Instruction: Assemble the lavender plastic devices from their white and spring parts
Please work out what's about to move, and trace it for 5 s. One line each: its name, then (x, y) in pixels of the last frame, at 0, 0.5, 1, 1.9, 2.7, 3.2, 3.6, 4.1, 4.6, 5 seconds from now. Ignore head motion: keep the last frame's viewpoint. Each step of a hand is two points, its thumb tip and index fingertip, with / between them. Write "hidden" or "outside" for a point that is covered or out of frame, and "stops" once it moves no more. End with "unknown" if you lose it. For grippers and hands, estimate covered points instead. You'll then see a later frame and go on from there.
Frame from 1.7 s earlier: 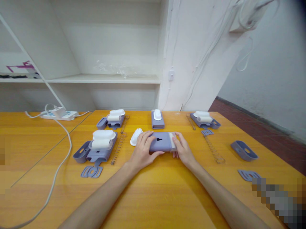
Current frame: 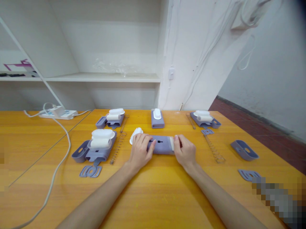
white oval brush: (136, 134) (136, 134) (136, 134) (145, 131) (155, 139) (157, 139) (155, 135) (156, 138) (156, 138) (151, 133)
left hand: (153, 143)/(154, 141) (152, 143)/(149, 152) (148, 140)/(146, 148) (147, 136)/(143, 127) (145, 135)/(146, 132) (155, 143)/(155, 137) (148, 136)/(149, 132) (149, 137)/(151, 132) (157, 144)/(150, 132) (154, 140)/(144, 128)
right hand: (176, 138)/(175, 144) (174, 140)/(175, 149) (163, 148)/(164, 144) (163, 149)/(162, 138) (162, 149)/(161, 142) (164, 147)/(165, 133) (162, 148)/(162, 133) (163, 148)/(161, 134) (161, 149)/(164, 132) (161, 151)/(163, 133)

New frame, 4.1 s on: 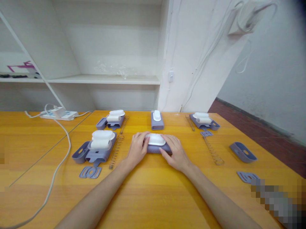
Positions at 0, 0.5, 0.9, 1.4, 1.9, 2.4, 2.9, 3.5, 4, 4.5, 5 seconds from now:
white oval brush: (155, 139) (155, 140) (150, 135) (151, 136) (151, 136) (151, 136) (153, 136) (152, 136) (155, 136) (156, 138) (157, 139)
left hand: (148, 138)/(150, 134) (156, 145)/(150, 134) (154, 141)/(144, 129) (156, 145)/(144, 131) (155, 145)/(145, 131) (155, 145)/(145, 131) (156, 146)/(146, 131) (156, 145)/(144, 133) (154, 144)/(147, 136) (142, 133)/(143, 137) (141, 139)/(137, 145)
right hand: (162, 149)/(161, 135) (160, 150)/(163, 133) (160, 152)/(163, 134) (160, 152)/(162, 135) (160, 153)/(160, 136) (160, 153)/(159, 137) (160, 152)/(161, 135) (161, 151)/(162, 133) (163, 150)/(164, 132) (167, 145)/(164, 135) (172, 142)/(175, 149)

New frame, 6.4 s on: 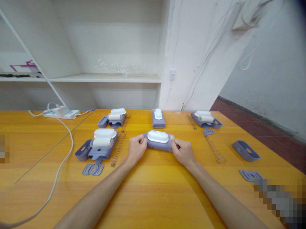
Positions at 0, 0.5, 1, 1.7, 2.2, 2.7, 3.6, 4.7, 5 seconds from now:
lavender device body with roller: (159, 143) (160, 143) (160, 142) (160, 143) (161, 143) (160, 143) (156, 138) (154, 136) (154, 136)
white oval brush: (158, 136) (158, 137) (158, 136) (158, 137) (159, 137) (158, 137) (153, 133) stops
long metal spring: (215, 149) (215, 149) (215, 149) (211, 149) (203, 129) (195, 144) (190, 149) (179, 144) (178, 143)
flat lavender slotted plate: (251, 176) (251, 176) (251, 176) (251, 176) (251, 176) (251, 176) (210, 163) (163, 149) (159, 147)
left hand: (144, 140)/(139, 145) (147, 137)/(142, 145) (159, 144)/(150, 134) (160, 146)/(153, 133) (160, 146)/(153, 134) (160, 146)/(153, 134) (155, 140)/(149, 130) (160, 152)/(161, 151) (156, 149)/(161, 145)
right hand: (172, 140)/(177, 150) (172, 141)/(176, 150) (181, 134)/(183, 142) (207, 139)/(209, 133) (190, 125)/(198, 120) (188, 143)/(194, 139) (180, 149)/(189, 145) (178, 140)/(192, 129) (170, 141)/(194, 133)

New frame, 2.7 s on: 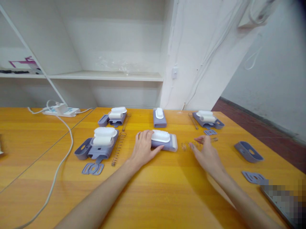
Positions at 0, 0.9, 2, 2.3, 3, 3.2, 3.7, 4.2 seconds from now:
lavender device body with roller: (163, 142) (157, 138) (156, 135) stops
white oval brush: (160, 136) (155, 132) stops
long metal spring: (198, 144) (193, 150) (183, 143) (182, 143) (179, 144) (177, 143) (179, 146) (181, 148)
flat lavender slotted plate: (254, 178) (216, 165) (166, 149) (162, 147) (161, 144) stops
left hand: (162, 146)/(155, 133) (157, 140)/(150, 129) (162, 152)/(163, 151) (158, 148)/(163, 144) (160, 146)/(162, 142) stops
right hand: (191, 143)/(197, 139) (182, 149)/(192, 145) (181, 139)/(196, 128) (173, 141)/(197, 132) (167, 146)/(170, 143) (164, 149)/(168, 140) (163, 149)/(163, 144) (165, 147)/(166, 143)

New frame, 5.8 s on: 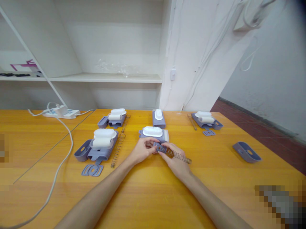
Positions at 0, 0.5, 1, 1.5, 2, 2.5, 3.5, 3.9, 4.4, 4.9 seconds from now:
flat lavender slotted plate: (160, 148) (155, 153) (158, 146) (157, 147) (161, 145) (160, 145) (160, 146) (159, 145) (159, 147) (159, 150)

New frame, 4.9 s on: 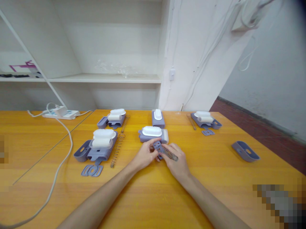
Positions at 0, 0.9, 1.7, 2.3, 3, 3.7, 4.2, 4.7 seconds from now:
long metal spring: (169, 153) (164, 132) (162, 143) (170, 140) (176, 137) (188, 137) (222, 137) (221, 135)
flat lavender slotted plate: (158, 149) (159, 148) (160, 151) (161, 148) (158, 146) (178, 128) (234, 126) (225, 126)
left hand: (163, 150)/(163, 140) (160, 146)/(161, 139) (161, 149)/(164, 141) (160, 149)/(161, 139) (160, 144)/(158, 139) (159, 142)/(159, 141) stops
right hand: (161, 152)/(160, 146) (164, 147)/(162, 143) (163, 148)/(162, 143) (164, 148)/(161, 143) (167, 146)/(165, 150) (186, 137)/(187, 130) (219, 134)/(220, 135) (217, 138)/(218, 142)

